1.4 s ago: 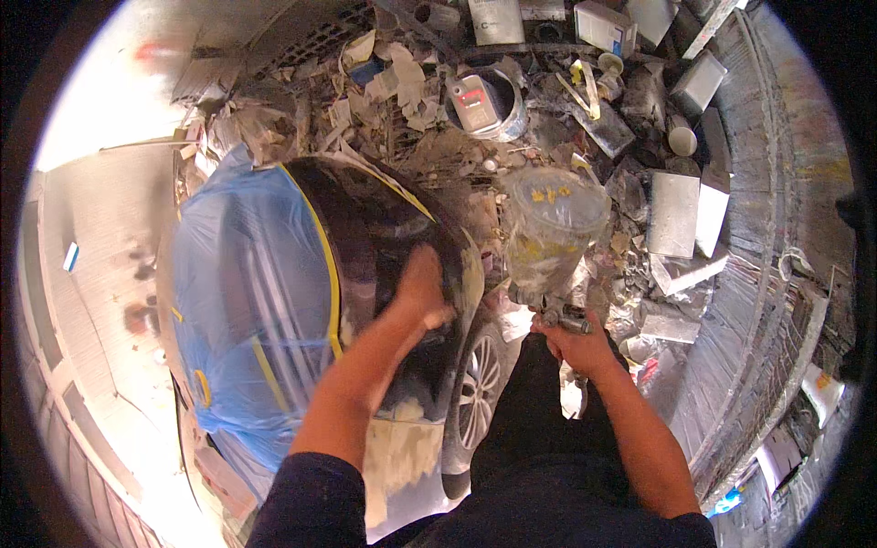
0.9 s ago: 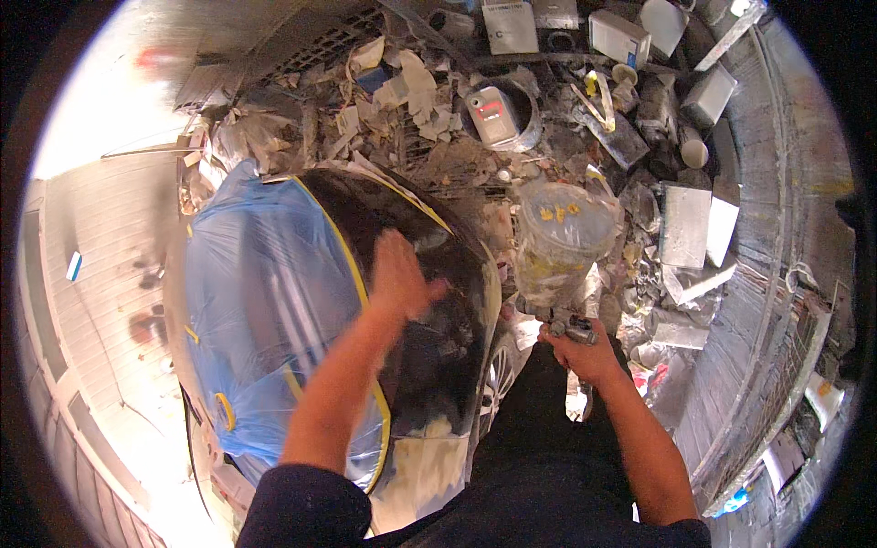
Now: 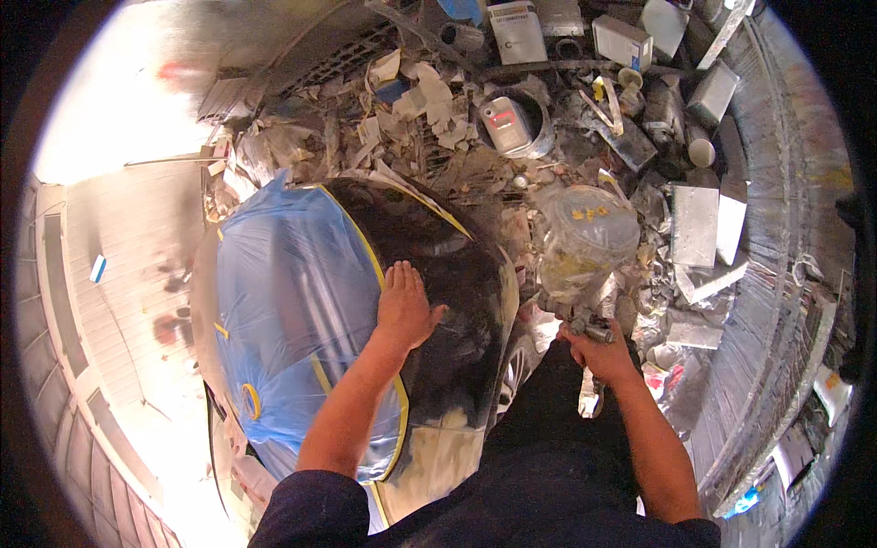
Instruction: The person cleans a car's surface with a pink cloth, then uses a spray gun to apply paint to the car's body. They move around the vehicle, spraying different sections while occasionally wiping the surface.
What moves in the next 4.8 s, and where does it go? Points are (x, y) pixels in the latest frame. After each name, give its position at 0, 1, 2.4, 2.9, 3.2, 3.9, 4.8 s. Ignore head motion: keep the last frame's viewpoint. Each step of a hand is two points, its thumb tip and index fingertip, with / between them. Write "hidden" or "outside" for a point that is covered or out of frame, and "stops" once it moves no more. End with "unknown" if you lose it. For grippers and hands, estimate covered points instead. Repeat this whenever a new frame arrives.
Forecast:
spray gun with paint cup: (581, 260) (569, 267) (601, 270) (602, 274) (603, 275) (554, 307) (581, 502)
left hand: (440, 299)/(409, 262) (485, 366)/(485, 317) (505, 269)/(494, 254) (527, 334)/(517, 324) (570, 331)/(570, 331) (608, 416)/(603, 378) (576, 527)/(560, 501)
right hand: (558, 346)/(556, 341) (552, 342)/(554, 339) (586, 319)/(590, 322) (591, 325)/(591, 323) (590, 335)/(592, 335) (530, 405)/(520, 370) (604, 465)/(611, 454)

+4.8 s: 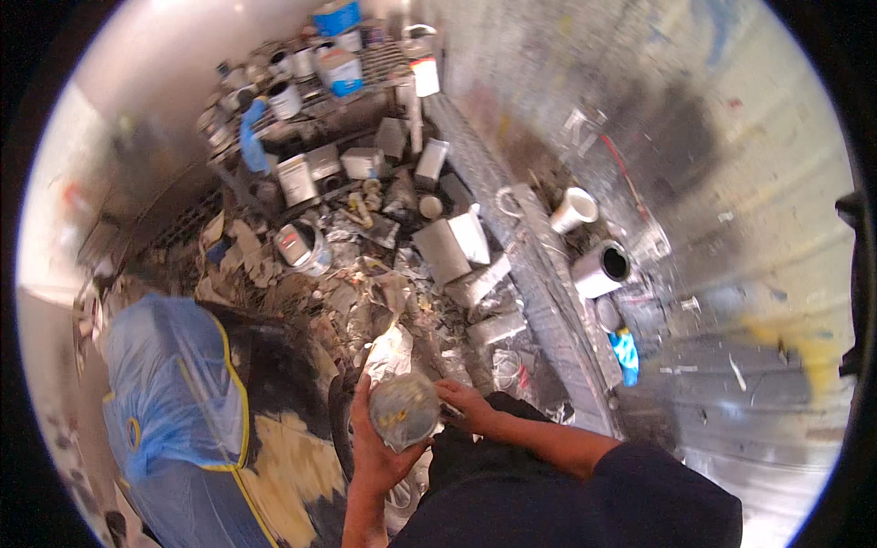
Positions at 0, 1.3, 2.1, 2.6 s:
spray gun with paint cup: (407, 410) (634, 343) (611, 319) (611, 319)
left hand: (426, 438)/(362, 383) (634, 369)/(665, 320) (467, 382)/(465, 357) (396, 425)/(386, 419)
right hand: (440, 411)/(426, 387) (611, 375)/(623, 369) (535, 441)/(535, 441) (519, 396)/(521, 395)

